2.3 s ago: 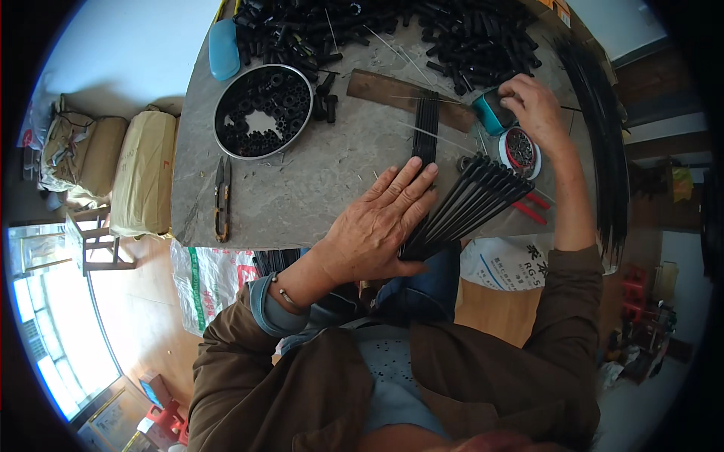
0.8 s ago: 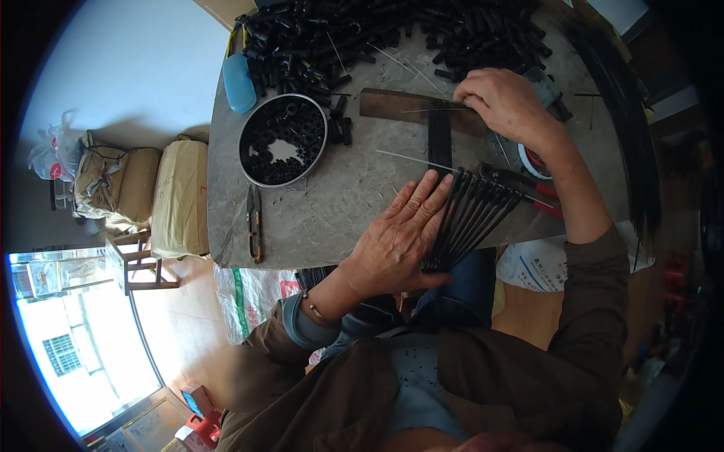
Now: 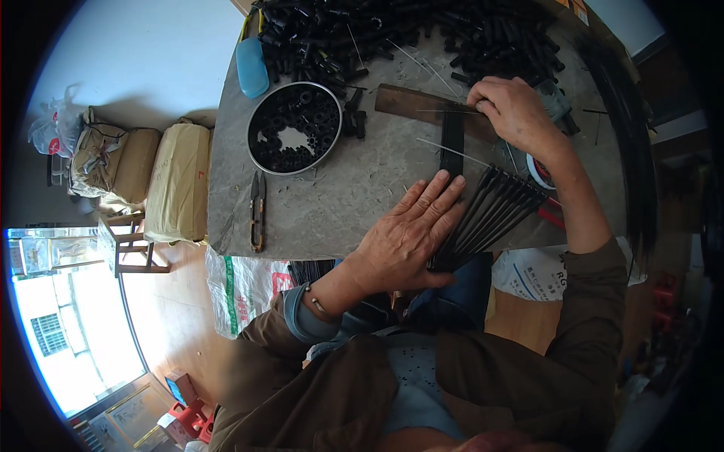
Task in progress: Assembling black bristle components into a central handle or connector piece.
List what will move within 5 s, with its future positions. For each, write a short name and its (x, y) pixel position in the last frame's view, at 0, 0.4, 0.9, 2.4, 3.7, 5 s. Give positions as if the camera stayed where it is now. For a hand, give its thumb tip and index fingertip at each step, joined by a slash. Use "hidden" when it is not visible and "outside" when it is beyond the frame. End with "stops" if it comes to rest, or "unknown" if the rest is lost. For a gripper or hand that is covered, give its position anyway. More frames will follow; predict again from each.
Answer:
bundle of black ribs: (462, 212) hidden hidden (292, 177) (500, 244) (434, 330)
thin metal wire: (450, 111) (449, 110) (451, 108) hidden hidden (482, 308)
right hand: (483, 103)/(478, 99) (480, 100)/(476, 96) (478, 96)/(477, 89) (440, 222)/(427, 192) (423, 306)/(425, 281) (506, 321)/(503, 310)

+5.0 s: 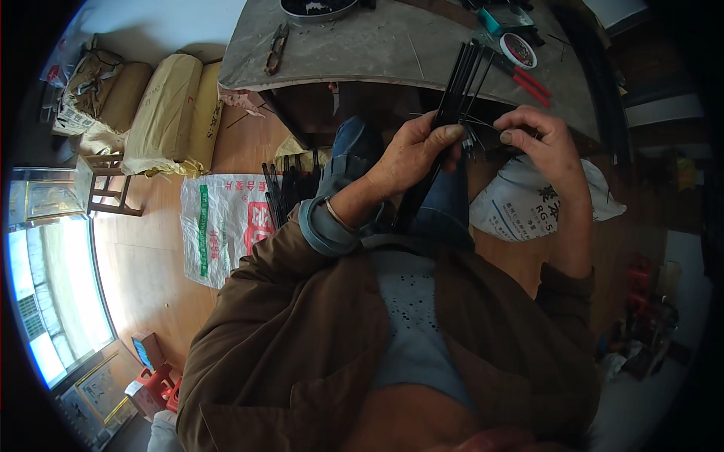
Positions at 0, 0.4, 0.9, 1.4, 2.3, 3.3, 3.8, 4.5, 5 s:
bundle of black ribs: (439, 141) (446, 147) (461, 158) (436, 190) (449, 188) stops
thin metal wire: (481, 122) (493, 125) (501, 138) (495, 136) (484, 132) (485, 131) stops
left hand: (457, 127)/(463, 138) (465, 138)/(468, 148) (482, 148)/(487, 160) (466, 130)/(470, 144) (468, 134)/(476, 127) (475, 135)/(484, 127) stops
right hand: (506, 133)/(500, 125) (521, 133)/(515, 127) (509, 145)/(502, 133) (621, 204)/(556, 216) (513, 145)/(499, 131) (515, 143)/(498, 129) (513, 137)/(503, 128) (509, 137)/(505, 130) (507, 136)/(502, 127)

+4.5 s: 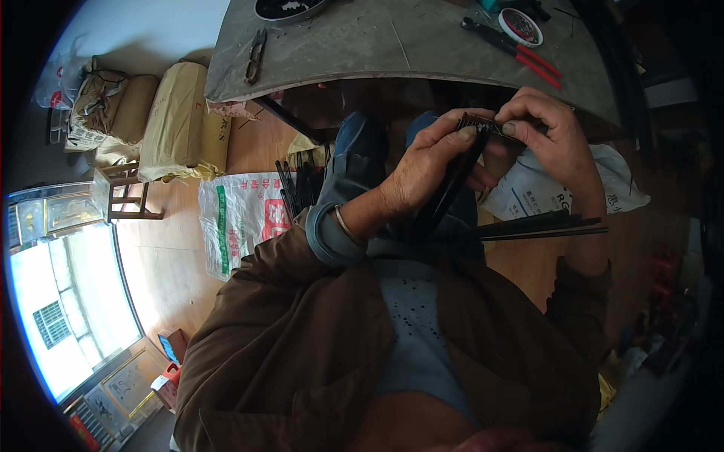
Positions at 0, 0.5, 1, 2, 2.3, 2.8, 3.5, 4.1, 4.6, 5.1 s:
bundle of black ribs: (448, 190) (449, 188) (434, 189) (423, 180) (421, 191) (430, 174) (441, 155) (443, 166) (442, 171) (419, 182)
black plastic connector sleeve: hidden hidden hidden hidden hidden hidden hidden hidden outside (376, 90)
thin metal wire: (489, 122) (487, 119) (474, 119) hidden hidden hidden hidden hidden hidden (439, 102)
left hand: (468, 131)/(490, 120) (472, 128)/(489, 119) (455, 135)/(471, 122) (450, 131)/(465, 134) (446, 129)/(455, 135) outside outside outside outside (393, 86)/(401, 84)
right hand: (511, 129)/(506, 120) (509, 128)/(503, 118) (504, 135)/(500, 112) (422, 136)/(408, 139) (420, 142)/(409, 136) (428, 127)/(412, 123) (439, 117)/(429, 119) (441, 118)/(428, 120) (452, 121)/(436, 120) (424, 121)/(410, 119)

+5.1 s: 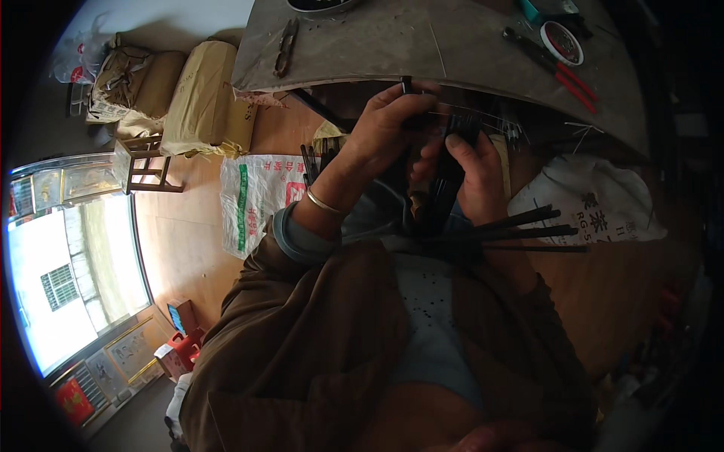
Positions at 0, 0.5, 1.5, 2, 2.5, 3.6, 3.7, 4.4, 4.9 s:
black plastic connector sleeve: (408, 95) (418, 82) (416, 77) (418, 76) (405, 93) (409, 98) (407, 101) (403, 105) (404, 112)
thin metal wire: (473, 115) (470, 109) (469, 107) (472, 108) (469, 112) (465, 107) (467, 109) (450, 109) (450, 114)
left hand: (427, 93)/(436, 90) (433, 81)/(445, 77) (438, 84)/(445, 78) (442, 85)/(447, 79) (432, 105)/(432, 99) (443, 118)/(442, 107) (439, 112)/(436, 102) (433, 114)/(431, 103) (432, 124)/(434, 113)
right hand: (455, 134)/(441, 128) (446, 135)/(435, 127) (445, 134)/(433, 134) (444, 134)/(434, 126) (447, 131)/(438, 129) (446, 130)/(440, 119) (442, 135)/(443, 125) (432, 135)/(424, 137) (428, 145)/(422, 137)

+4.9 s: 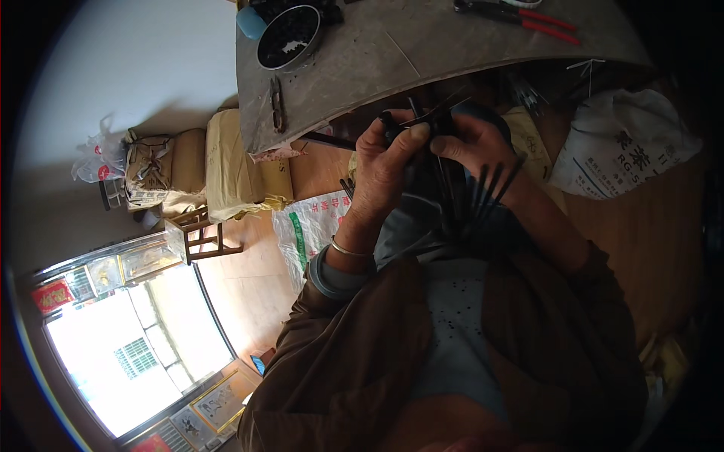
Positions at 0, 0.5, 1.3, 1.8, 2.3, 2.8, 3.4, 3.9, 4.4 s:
bundle of black ribs: (450, 192) (444, 194) (436, 205) (438, 207) (441, 201) stops
black plastic connector sleeve: (390, 127) (358, 92) (402, 81) (403, 85) (397, 91) (397, 93) (399, 97) (400, 93) (399, 90)
thin metal wire: (436, 111) (416, 111) (421, 107) (423, 108) (422, 112) (421, 115) (427, 114) (421, 112) (420, 112)
left hand: (418, 127)/(419, 117) (318, 64)/(366, 56) (394, 71)/(415, 58) (392, 79)/(413, 62) (383, 85)/(410, 68) (388, 90)/(403, 69) (391, 93)/(406, 74) (387, 82)/(404, 71) (387, 82)/(403, 73)
right hand: (426, 148)/(422, 142) (414, 135)/(414, 111) (416, 133)/(416, 129) (419, 131)/(419, 129) (421, 134)/(417, 132) (422, 135)/(419, 132) (427, 123)/(414, 123) (417, 128)/(415, 128) (419, 128)/(418, 127)

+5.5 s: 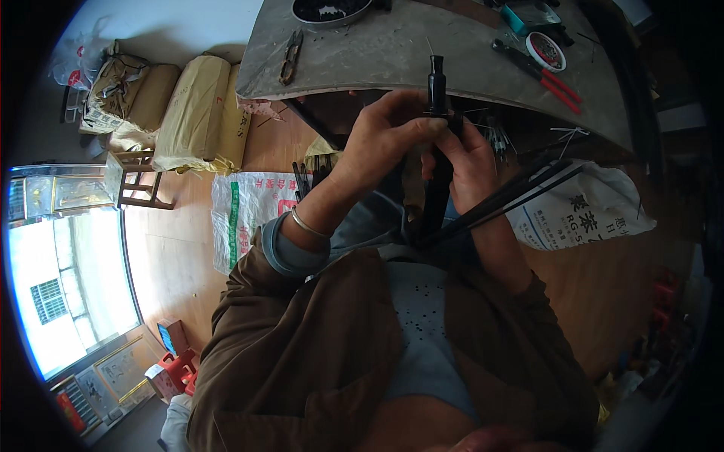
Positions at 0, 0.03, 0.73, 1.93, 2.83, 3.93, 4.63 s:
black plastic connector sleeve: (437, 88) (437, 88) (440, 89) (445, 89) (447, 89) (451, 91) (436, 92)
right hand: (435, 127)/(428, 119) (436, 127)/(427, 118) (442, 131)/(429, 121) (445, 132)/(426, 129) (458, 121)/(431, 124) (445, 135)/(431, 126) (430, 145)/(432, 135)

